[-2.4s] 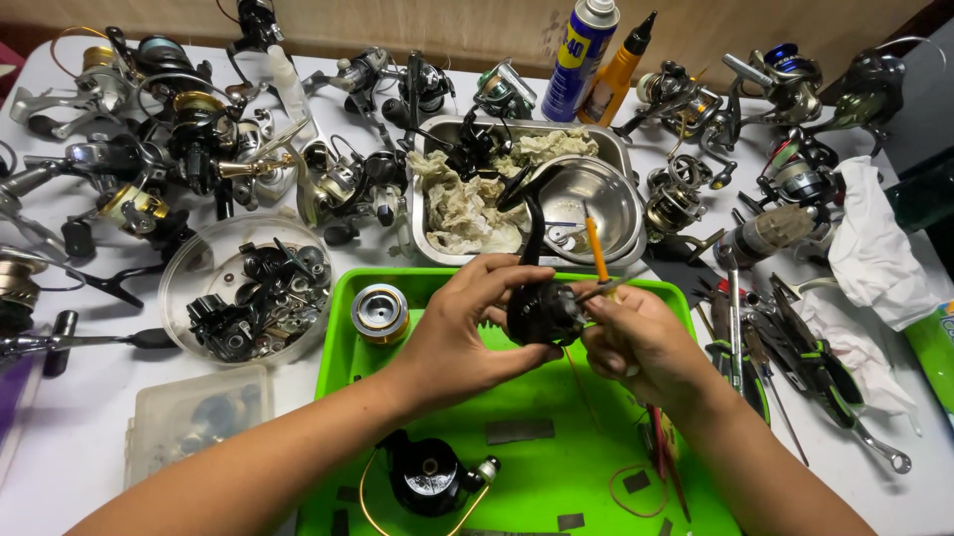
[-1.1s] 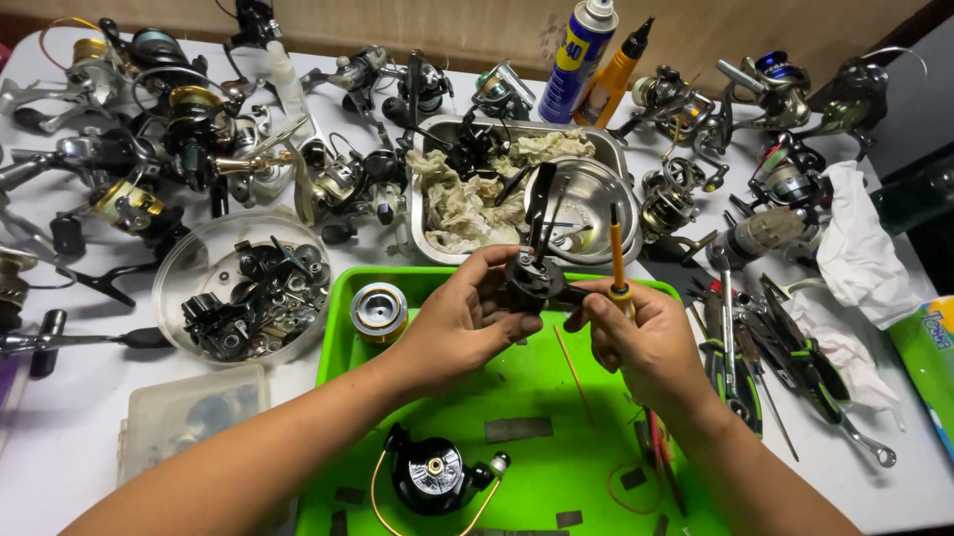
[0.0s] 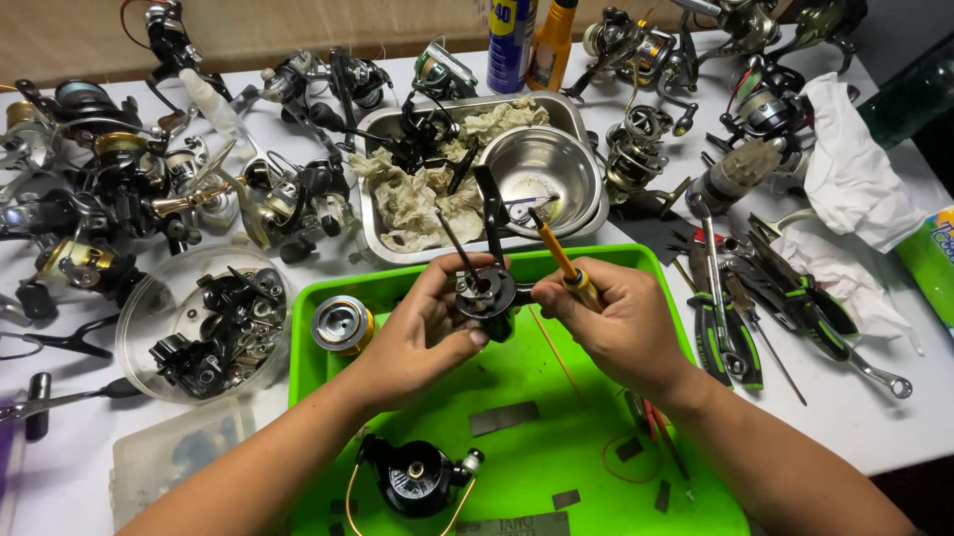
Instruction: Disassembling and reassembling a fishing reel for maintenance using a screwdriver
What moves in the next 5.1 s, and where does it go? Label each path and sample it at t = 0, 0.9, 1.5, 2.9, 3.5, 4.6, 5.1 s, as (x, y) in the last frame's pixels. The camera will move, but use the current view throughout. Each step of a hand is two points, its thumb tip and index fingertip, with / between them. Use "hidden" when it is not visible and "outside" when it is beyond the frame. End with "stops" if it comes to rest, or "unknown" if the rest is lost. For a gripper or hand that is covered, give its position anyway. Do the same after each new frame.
black fishing reel body: (487, 296) (487, 280) (494, 288) (500, 295) (499, 302) (507, 308) (508, 305)
yellow and white screwdriver: (580, 286) (582, 275) (577, 271) (567, 266) (571, 267) (598, 283) (603, 287)
left hand: (486, 334)/(487, 253) (450, 284)/(454, 279) (460, 291)/(486, 253) (463, 300)/(465, 287) (456, 311)/(450, 304) (466, 311)/(468, 300) (467, 315)/(475, 282)
right hand: (539, 289)/(539, 301) (537, 293)/(534, 268) (531, 296)/(530, 273) (543, 284)/(542, 284) (546, 290)/(539, 283) (547, 319)/(553, 297) (553, 322)/(559, 307)

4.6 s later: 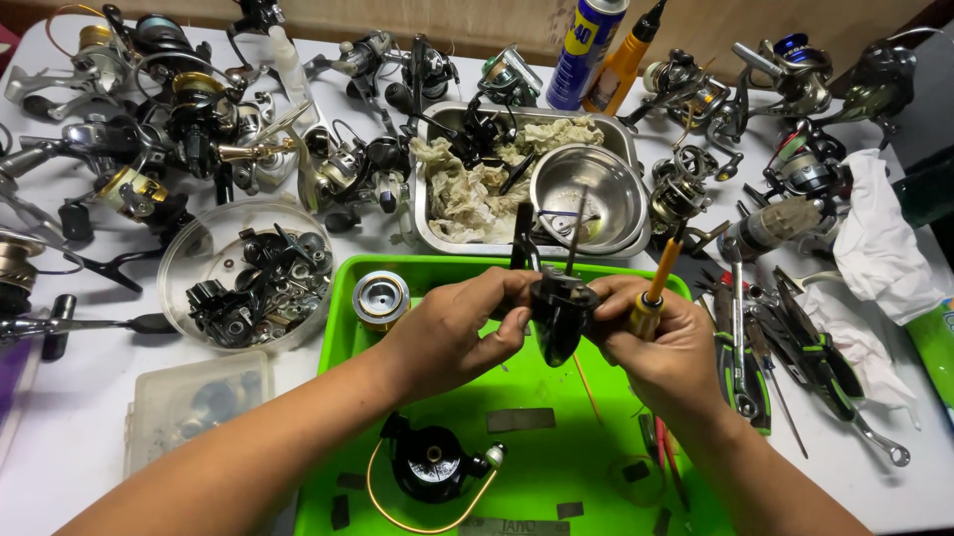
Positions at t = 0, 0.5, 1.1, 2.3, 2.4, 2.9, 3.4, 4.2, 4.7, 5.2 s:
black fishing reel body: (560, 313) (559, 310) (549, 303) (545, 320) (544, 321) (543, 322) (545, 322) (543, 320) (553, 320) (559, 321)
yellow and white screwdriver: (648, 305) (651, 310) (645, 300) (634, 296) (640, 297) (624, 301) (633, 298) (635, 298) (640, 295) (603, 286)
left hand: (528, 307)/(533, 298) (524, 312)/(535, 282) (519, 315)/(554, 264) (513, 328)/(551, 259) (513, 326)/(549, 260) (511, 323)/(548, 250) (510, 329)/(546, 255) (504, 335)/(547, 253) (521, 350)/(549, 263) (572, 376)/(554, 281)
right hand: (589, 332)/(601, 311) (593, 336)/(606, 321) (601, 312)/(600, 275) (590, 309)/(584, 306) (593, 311)/(590, 304) (590, 316)/(582, 312) (591, 322)/(587, 306) (595, 321)/(588, 301) (595, 322)/(591, 295) (590, 310)/(578, 302)

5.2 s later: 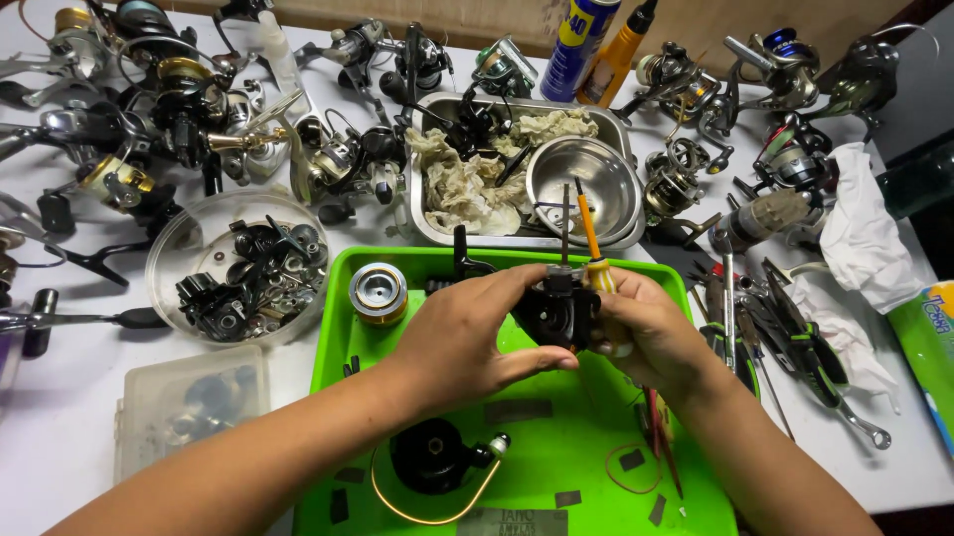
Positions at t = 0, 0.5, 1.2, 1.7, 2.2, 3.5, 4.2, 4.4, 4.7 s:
black fishing reel body: (556, 310) (555, 309) (519, 308) (521, 314) (525, 320) (512, 302) (515, 310) stops
yellow and white screwdriver: (599, 275) (609, 269) (640, 290) (624, 295) (619, 291) (832, 281) (773, 304) (775, 317) (775, 320)
left hand: (571, 363)/(553, 269) (566, 362)/(553, 264) (539, 364)/(538, 275) (542, 371)/(541, 285) (549, 399)/(553, 298) (527, 348)/(532, 278) (532, 355)/(538, 290) stops
right hand: (586, 299)/(574, 292) (596, 290)/(581, 279) (603, 318)/(588, 295) (594, 326)/(580, 313) (588, 325)/(579, 311) (920, 287)/(934, 250) (786, 317)/(881, 281) (794, 330)/(885, 290) (797, 330)/(892, 301)

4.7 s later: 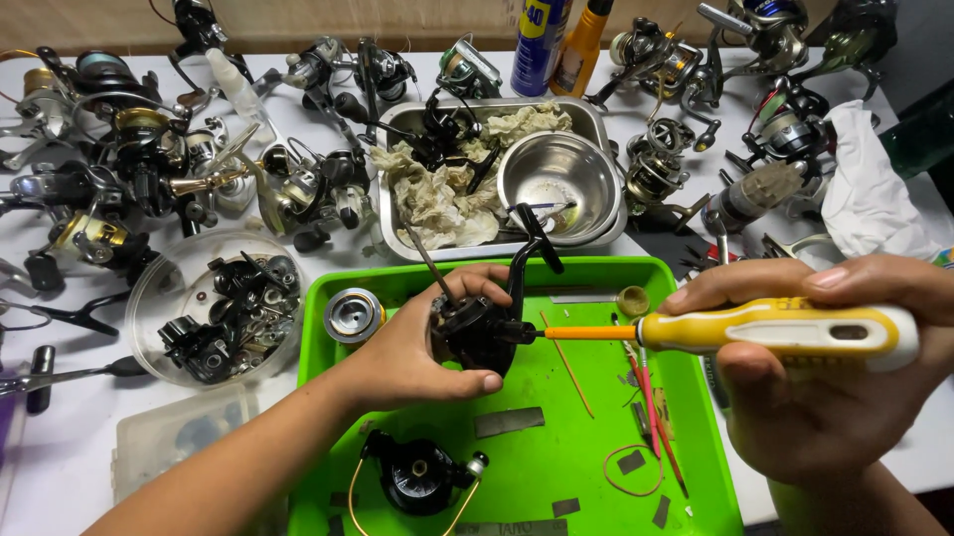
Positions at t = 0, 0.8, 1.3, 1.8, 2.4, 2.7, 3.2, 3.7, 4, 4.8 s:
black fishing reel body: (479, 332) (483, 329) (475, 304) (510, 287) (516, 288) (515, 291) stops
yellow and white screwdriver: (718, 331) (689, 312) (628, 278) (606, 282) (615, 289) (616, 295) (618, 299) stops
left hand: (494, 379)/(504, 307) (506, 376)/(508, 302) (514, 346)/(496, 279) (501, 328)/(491, 250) (473, 297)/(474, 291) (476, 304)/(475, 287) (472, 302)/(467, 275) (470, 298)/(474, 306) (466, 293)/(470, 297) (477, 295)/(483, 294)
right hand: (740, 342)/(840, 304) (674, 321)/(774, 287) (571, 297)/(572, 263) (561, 281)/(550, 271) (570, 287)/(556, 269) (569, 288)/(558, 269) (570, 297)/(560, 277) (573, 299)/(565, 278) stops

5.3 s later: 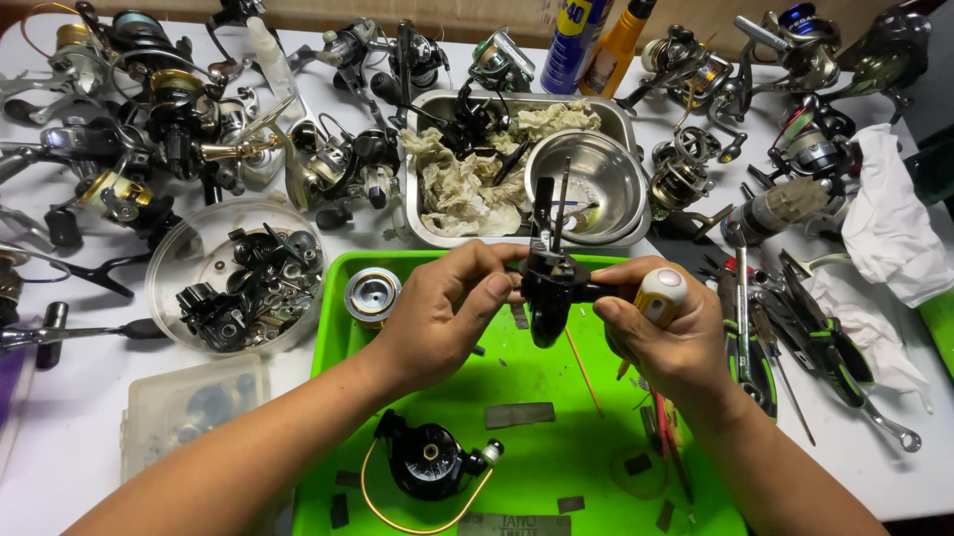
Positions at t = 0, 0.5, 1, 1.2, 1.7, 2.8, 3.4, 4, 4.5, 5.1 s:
left hand: (505, 279)/(507, 295) (508, 289)/(510, 281) (492, 273)/(496, 294) (504, 288)/(505, 277) (494, 277)/(498, 300) (511, 277)/(512, 303) (521, 299)/(516, 301) (512, 294)/(513, 314) (517, 307)/(513, 299) (514, 310)/(513, 307)

